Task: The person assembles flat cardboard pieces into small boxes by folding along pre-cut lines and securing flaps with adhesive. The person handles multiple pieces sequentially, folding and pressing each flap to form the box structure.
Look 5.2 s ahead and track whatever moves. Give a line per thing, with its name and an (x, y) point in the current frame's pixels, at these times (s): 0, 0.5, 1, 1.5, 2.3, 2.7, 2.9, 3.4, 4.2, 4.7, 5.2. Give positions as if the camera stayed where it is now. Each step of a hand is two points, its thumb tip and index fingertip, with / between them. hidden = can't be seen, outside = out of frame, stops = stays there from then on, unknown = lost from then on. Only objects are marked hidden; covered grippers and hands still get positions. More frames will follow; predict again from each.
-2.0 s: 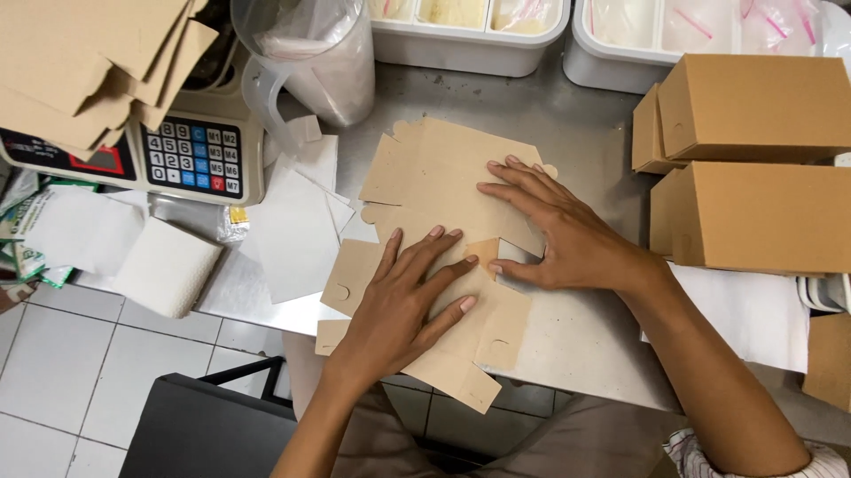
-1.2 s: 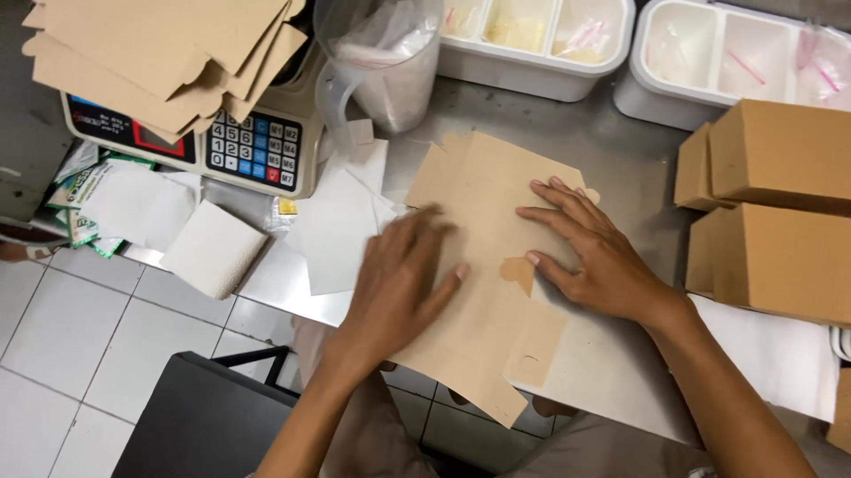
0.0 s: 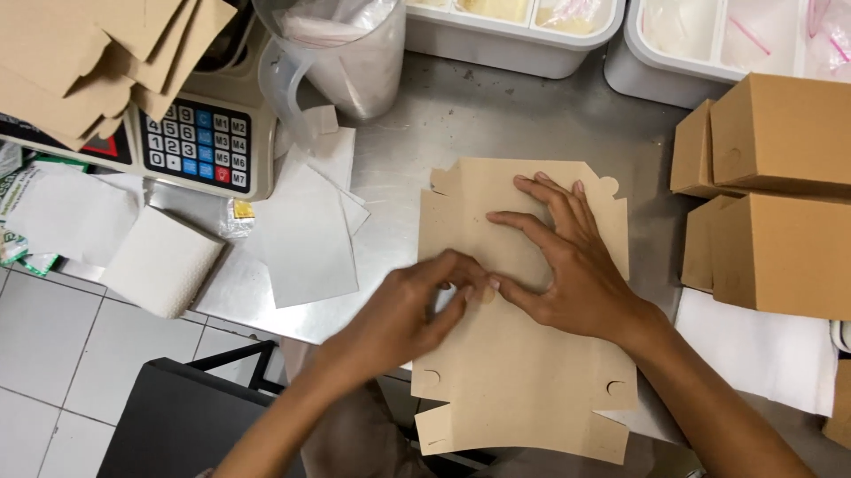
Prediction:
flat die-cut cardboard box blank: (523, 305) (524, 303) (521, 289) (524, 291) (529, 293) (527, 293) (527, 293) (530, 293) (527, 299) (455, 290) (430, 272)
left hand: (476, 298)/(484, 280) (467, 268)/(471, 239) (458, 305)/(473, 239) (471, 264)/(471, 235) (469, 295)/(476, 236) (471, 270)/(475, 235) (476, 263)/(476, 242) (466, 305)/(482, 248) (480, 254)/(490, 237) (485, 253)/(466, 209) (508, 253)/(499, 204)
right hand: (492, 280)/(489, 220) (488, 278)/(489, 217) (488, 279)/(487, 213) (487, 276)/(488, 214) (490, 277)/(491, 214) (489, 278)/(490, 215) (487, 276)/(490, 214) (488, 276)/(490, 213) (610, 221)/(620, 182) (593, 225)/(596, 184) (549, 243)/(545, 199)

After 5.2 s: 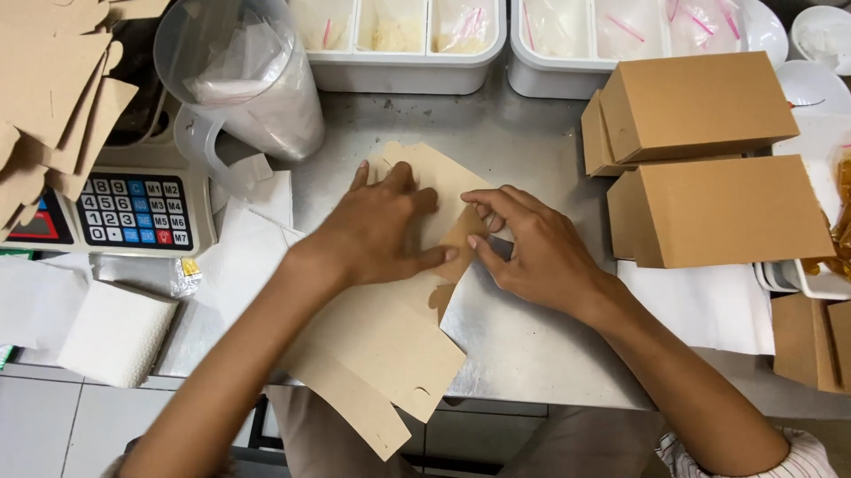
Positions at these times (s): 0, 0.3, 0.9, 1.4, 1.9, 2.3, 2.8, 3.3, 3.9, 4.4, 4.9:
flat die-cut cardboard box blank: (379, 289) (377, 288) (380, 279) (367, 277) stops
left hand: (447, 257)/(435, 214) (435, 253)/(442, 191) (434, 249)/(440, 195) (429, 251)/(430, 194) (422, 251)/(425, 197) stops
right hand: (481, 241)/(470, 202) (485, 234)/(480, 215) (487, 244)/(490, 242) (460, 270)/(463, 269) (485, 243)/(487, 245) (470, 253)/(474, 256) (444, 278)/(451, 283) (480, 241)/(485, 248) (467, 258)/(471, 262) (448, 273)/(453, 277) (489, 234)/(492, 238)

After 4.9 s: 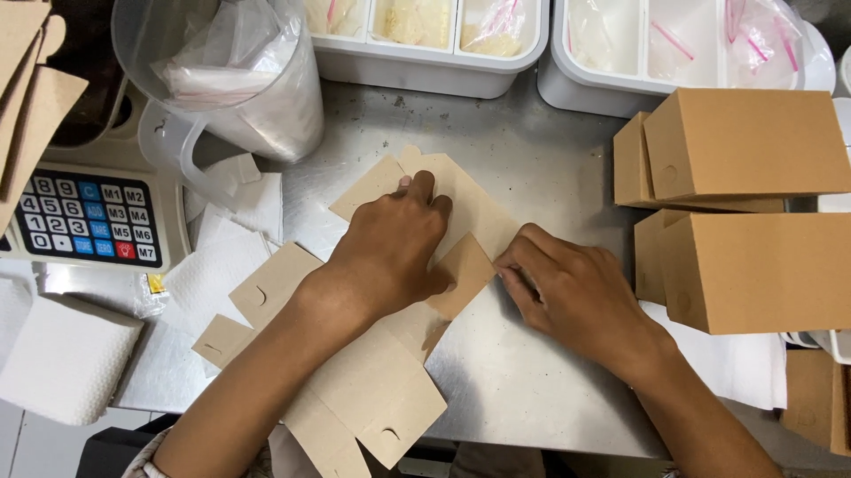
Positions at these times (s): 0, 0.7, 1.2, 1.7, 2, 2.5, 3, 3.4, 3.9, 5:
flat die-cut cardboard box blank: (370, 308) (372, 316) (388, 342) (471, 407) (454, 390) (440, 318) (406, 331) (406, 313) (405, 303) (408, 304)
left hand: (428, 279)/(434, 218) (439, 284)/(436, 222) (508, 360)/(473, 269) (525, 463)/(555, 396) (500, 454)/(534, 448) (411, 400)/(432, 394) (354, 437)/(359, 396) (426, 395)/(436, 353) (461, 405)/(438, 354) (465, 406)/(441, 354)
right hand: (509, 268)/(514, 274) (461, 319)/(465, 319) (499, 275)/(508, 277) (526, 306)/(505, 264) (515, 302)/(512, 271) (543, 318)/(545, 304) (478, 366)/(476, 367) (485, 352)/(490, 357) (471, 337)/(492, 318) (477, 390)/(484, 315)

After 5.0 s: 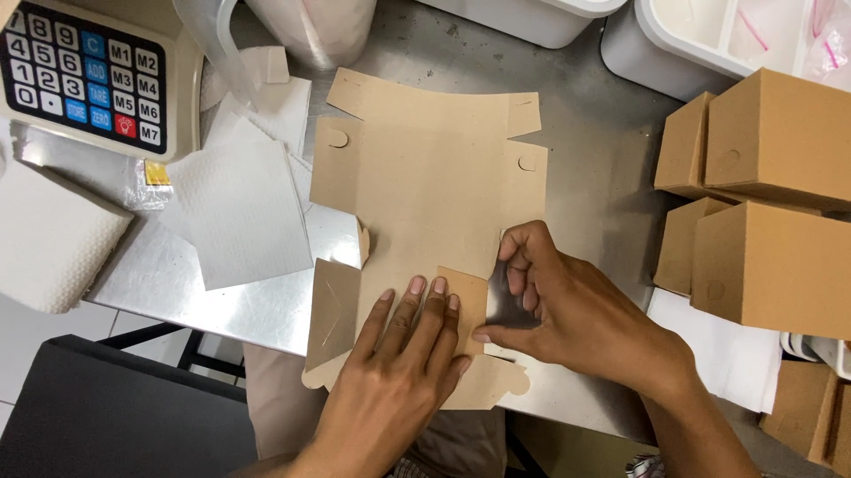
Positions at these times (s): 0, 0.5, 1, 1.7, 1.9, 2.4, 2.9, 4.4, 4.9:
flat die-cut cardboard box blank: (428, 244) (428, 243) (427, 244) (426, 244) (427, 244) (427, 245) (428, 256) (409, 329) (418, 333)
left hand: (471, 356)/(456, 300) (472, 355)/(454, 303) (471, 355)/(455, 300) (471, 355)/(456, 300) (469, 355)/(456, 305) (470, 357)/(456, 300) (456, 401)/(459, 343) (202, 311)/(245, 262) (272, 270)/(295, 260)
right hand: (483, 343)/(504, 270) (489, 288)/(505, 258) (481, 333)/(499, 231) (481, 325)/(494, 224) (486, 311)/(494, 223) (492, 292)/(491, 224) (485, 338)/(480, 217) (559, 264)/(534, 224) (535, 296)/(522, 270)

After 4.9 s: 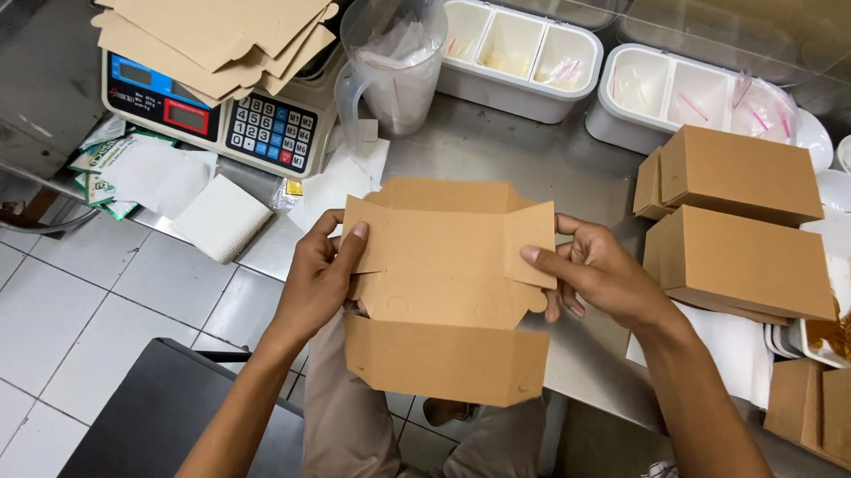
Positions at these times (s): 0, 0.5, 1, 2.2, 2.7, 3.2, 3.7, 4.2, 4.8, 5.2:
flat die-cut cardboard box blank: (449, 281) (455, 305) (450, 305) (448, 291) (448, 292) (451, 297) (460, 305) (467, 311) (468, 312) (462, 309)
left hand: (365, 225)/(375, 230) (447, 289)/(455, 255) (451, 303)/(486, 272) (469, 314)/(485, 269) (471, 316)/(485, 267) (464, 318)/(483, 277) (410, 304)/(383, 264) (416, 309)/(404, 268) (433, 263)/(445, 255) (430, 234)/(436, 227)
right hand: (528, 255)/(523, 248) (521, 283)/(542, 292) (503, 268)/(484, 262) (504, 246)/(498, 199) (495, 280)/(492, 200) (496, 283)/(492, 207) (509, 249)/(493, 220) (529, 271)/(467, 235) (523, 273)/(456, 268) (536, 288)/(453, 257)

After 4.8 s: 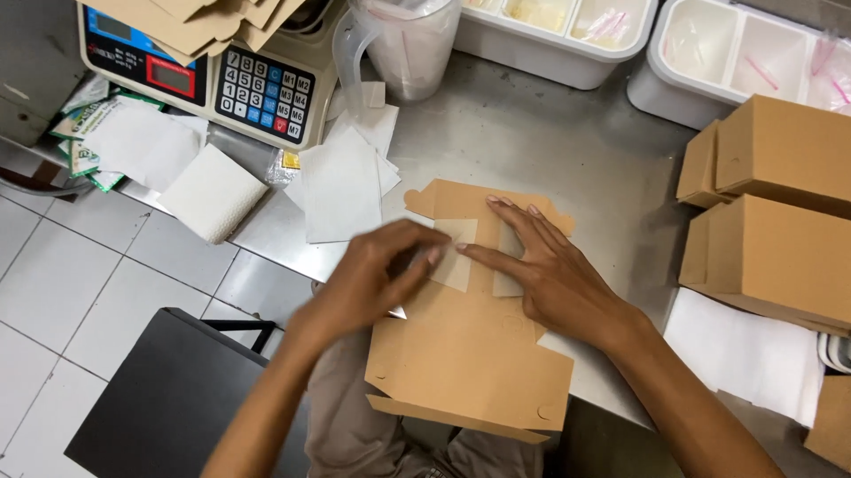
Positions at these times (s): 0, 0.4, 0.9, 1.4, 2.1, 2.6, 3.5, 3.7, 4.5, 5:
flat die-cut cardboard box blank: (475, 308) (468, 303) (458, 291) (461, 291) (464, 296) (467, 302) (467, 248) (486, 276) (437, 235) (437, 238)
left hand: (437, 254)/(451, 245) (436, 217)/(443, 210) (425, 264)/(442, 210) (427, 241)/(438, 209) (428, 243)/(445, 204) (423, 277)/(450, 205) (344, 224)/(360, 218) (318, 284)/(368, 312) (436, 286)/(457, 264) (443, 316)/(449, 306)
right hand: (538, 265)/(464, 257) (552, 281)/(461, 245) (542, 264)/(457, 241) (548, 277)/(458, 240) (547, 282)/(459, 244) (543, 275)/(458, 245) (613, 200)/(631, 188) (606, 213)/(614, 193) (516, 258)/(497, 244) (518, 261)/(503, 248)

